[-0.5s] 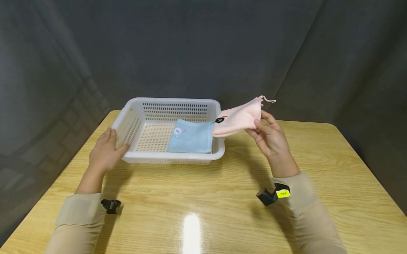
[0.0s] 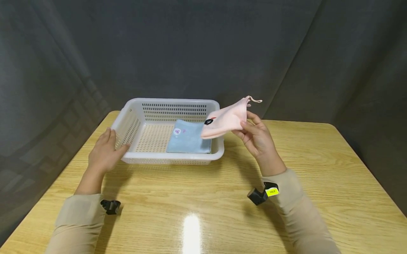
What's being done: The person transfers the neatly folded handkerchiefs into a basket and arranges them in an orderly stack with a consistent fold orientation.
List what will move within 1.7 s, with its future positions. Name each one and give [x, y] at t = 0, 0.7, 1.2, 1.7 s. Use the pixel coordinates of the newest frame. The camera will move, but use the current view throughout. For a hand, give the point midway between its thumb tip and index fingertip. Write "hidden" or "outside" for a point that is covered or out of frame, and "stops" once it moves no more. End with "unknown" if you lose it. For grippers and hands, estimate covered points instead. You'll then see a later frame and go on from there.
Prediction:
pink drawstring cloth pouch: [226, 120] [211, 121] [200, 123] [192, 125]
right hand: [245, 116] [229, 117] [217, 117] [207, 118]

